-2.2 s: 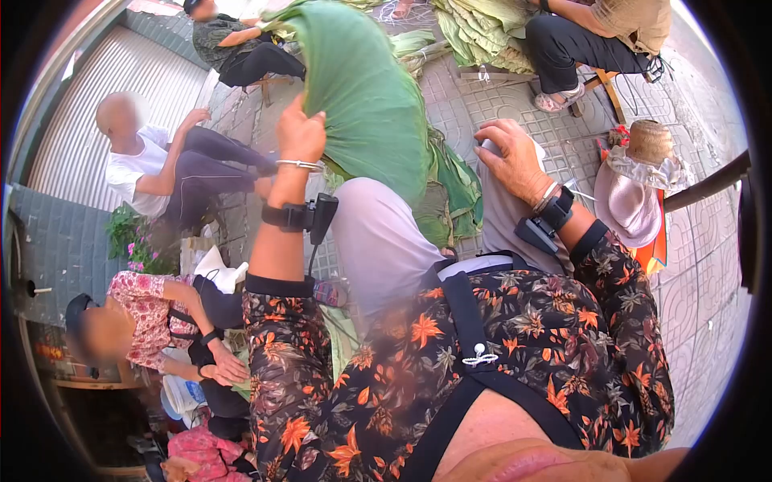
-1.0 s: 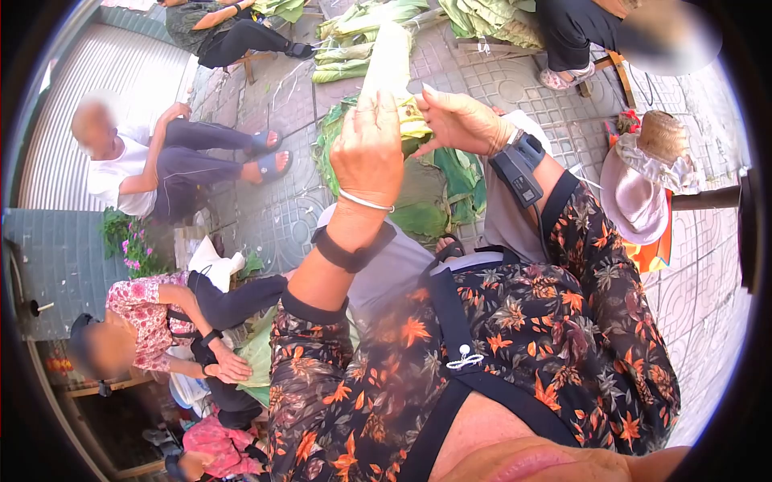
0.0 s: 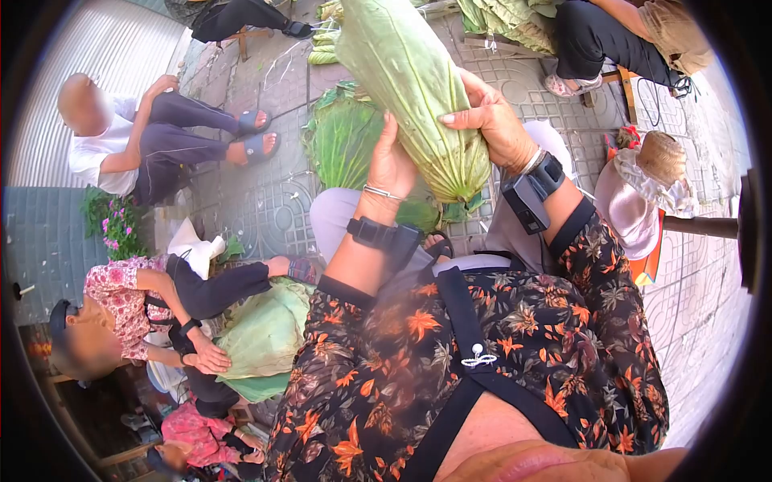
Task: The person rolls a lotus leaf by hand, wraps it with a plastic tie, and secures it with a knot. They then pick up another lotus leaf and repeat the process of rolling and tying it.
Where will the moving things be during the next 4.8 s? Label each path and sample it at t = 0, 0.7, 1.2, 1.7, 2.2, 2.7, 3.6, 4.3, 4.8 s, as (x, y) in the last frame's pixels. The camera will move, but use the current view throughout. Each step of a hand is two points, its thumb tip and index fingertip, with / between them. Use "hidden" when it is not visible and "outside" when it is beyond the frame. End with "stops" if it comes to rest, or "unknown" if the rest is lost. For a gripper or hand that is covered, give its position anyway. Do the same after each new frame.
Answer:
rolled pale green lotus leaf bundle: (413, 94) (388, 100) (397, 100) (402, 81) (406, 116) (378, 114) (398, 118) (368, 83) (389, 93)
left hand: (390, 112)/(413, 97) (379, 130)/(377, 109) (399, 135)/(389, 109) (387, 137)/(388, 111) (355, 120)/(376, 108) (324, 117)/(348, 97) (339, 115)/(357, 101) (408, 142)/(402, 119) (440, 155)/(425, 126)
right hand: (446, 118)/(432, 74) (432, 108)/(420, 100) (454, 114)/(456, 87) (451, 113)/(434, 79) (444, 111)/(443, 69) (441, 111)/(415, 108) (441, 104)/(424, 93) (418, 141)/(404, 115) (423, 129)/(412, 118)

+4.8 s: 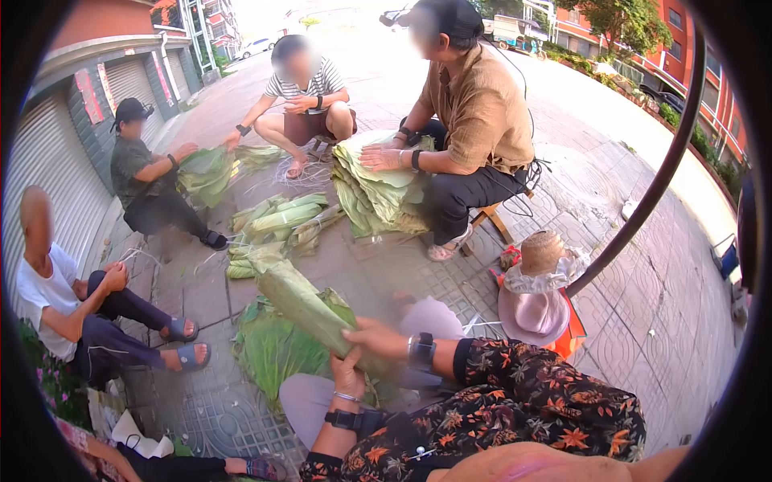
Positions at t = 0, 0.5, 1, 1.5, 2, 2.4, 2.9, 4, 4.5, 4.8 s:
rolled pale green lotus leaf bundle: (314, 311) (320, 306) (313, 326) (326, 321) (335, 318) (334, 312) (309, 307) (305, 298) (317, 301) (354, 283)
left hand: (359, 346)/(343, 329) (358, 344)/(350, 329) (333, 342)/(333, 330) (344, 344)/(346, 331) (366, 358)/(362, 337) (368, 355)/(357, 334) (341, 343)/(334, 324) (327, 322)/(323, 309) (331, 315)/(330, 305) (370, 311)/(375, 302)
right hand: (342, 332)/(333, 326) (345, 336)/(336, 324) (352, 313)/(350, 303) (353, 313)/(352, 293) (348, 334)/(331, 316) (349, 334)/(345, 314) (344, 340)/(345, 322) (350, 345)/(333, 314) (350, 329)/(342, 306) (403, 279)/(398, 270)

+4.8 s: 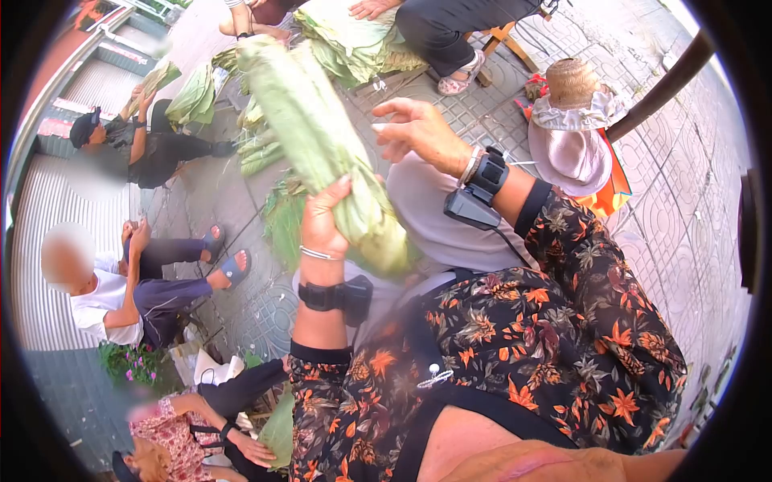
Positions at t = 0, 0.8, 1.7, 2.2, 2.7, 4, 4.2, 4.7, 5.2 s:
rolled pale green lotus leaf bundle: (320, 151) (440, 155) (440, 149) (425, 136) (395, 137) (390, 166) (390, 170) (384, 158) (409, 180)
white plastic tie: hidden (519, 226) (506, 222) (482, 166) hidden (419, 96) (401, 132) (350, 162) (317, 152)
left hand: (346, 180)/(356, 165) (401, 189)/(405, 173) (392, 194)/(400, 179) (403, 195)/(408, 167) (406, 197)/(405, 167) (426, 198)/(403, 168) (426, 198)/(401, 168) (411, 201)/(390, 173) (340, 160)/(333, 146)
right hand: (379, 129)/(376, 118) (535, 235)/(534, 233) (517, 238)/(514, 233) (479, 176)/(477, 174) (434, 192)/(428, 189) (443, 115)/(433, 110) (414, 135)/(403, 127) (374, 177)/(362, 171) (375, 174)/(363, 167)

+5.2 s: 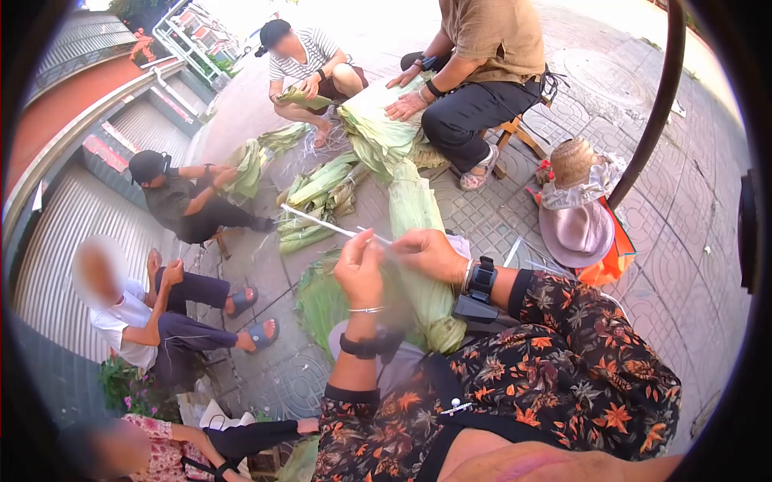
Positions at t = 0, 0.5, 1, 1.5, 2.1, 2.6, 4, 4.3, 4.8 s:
white plastic tie: (356, 234) (419, 239) (415, 235) (409, 232) (396, 242) (397, 250) (385, 231) (400, 232) (397, 235)
left hand: (374, 242)/(369, 230) (387, 254)/(390, 238) (396, 268)/(396, 252) (393, 254)/(389, 262) (379, 240)/(378, 241) (379, 253)/(378, 253) (391, 254)/(388, 256) (378, 250)/(377, 252) (404, 225)/(401, 225)
right hand: (403, 255)/(393, 249) (401, 244)/(396, 246) (400, 241)/(396, 243) (399, 244)/(396, 251) (401, 243)/(401, 248) (407, 236)/(404, 245) (399, 251)/(400, 253) (407, 238)/(417, 241) (405, 246)/(410, 247)

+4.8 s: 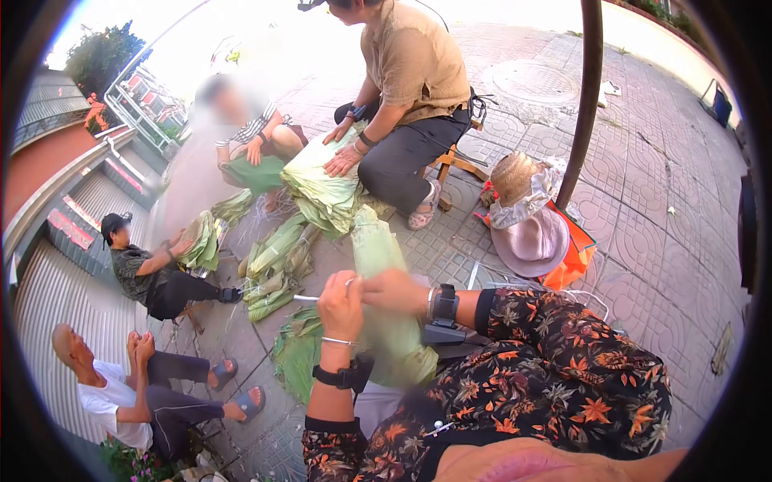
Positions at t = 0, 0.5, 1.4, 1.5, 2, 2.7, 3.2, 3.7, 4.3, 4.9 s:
rolled pale green lotus leaf bundle: (388, 301) (388, 301) (388, 301) (388, 301) (388, 301) (388, 301) (388, 301) (388, 301) (388, 301) (369, 315)
white plastic tie: (352, 289) (351, 295) (356, 305) (364, 305) (366, 298) (362, 299) (363, 305) (364, 303) (365, 308) (370, 302)
left hand: (356, 279)/(353, 280) (339, 301)/(336, 300) (352, 311)/(348, 298) (365, 313)/(362, 300) (363, 307)/(361, 301) (357, 304)/(357, 287) (361, 302)/(362, 296) (353, 300)/(353, 298) (347, 303)/(348, 301) (399, 344)/(396, 325)
right hand: (361, 298)/(367, 297) (362, 290)/(372, 299) (373, 305)/(369, 305) (374, 304)/(370, 304) (372, 302)/(365, 299) (367, 295)/(371, 287) (368, 295)/(374, 288) (370, 299)/(376, 291) (386, 315)/(372, 305) (379, 292)/(382, 295)

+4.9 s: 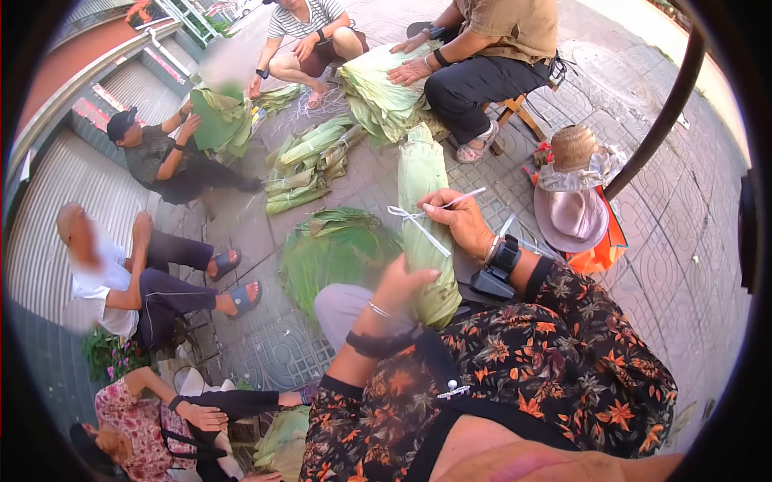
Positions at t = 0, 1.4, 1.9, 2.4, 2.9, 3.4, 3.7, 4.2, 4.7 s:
flat green lotus leaf: (326, 268) (326, 268) (326, 268) (276, 282) (278, 275) (258, 270) (265, 271) (284, 281) (292, 280)
left hand: (435, 272)/(434, 251) (314, 270)/(314, 267) (324, 302)/(321, 300) (315, 328)/(300, 334) (314, 324)/(304, 329) (316, 310)/(295, 304) (316, 317)/(296, 304) (321, 328)/(311, 331) (331, 322)/(323, 328)
right hand: (430, 209)/(431, 213) (440, 178)/(435, 176) (432, 218)/(430, 201) (462, 209)/(463, 192) (476, 207)/(475, 189) stops

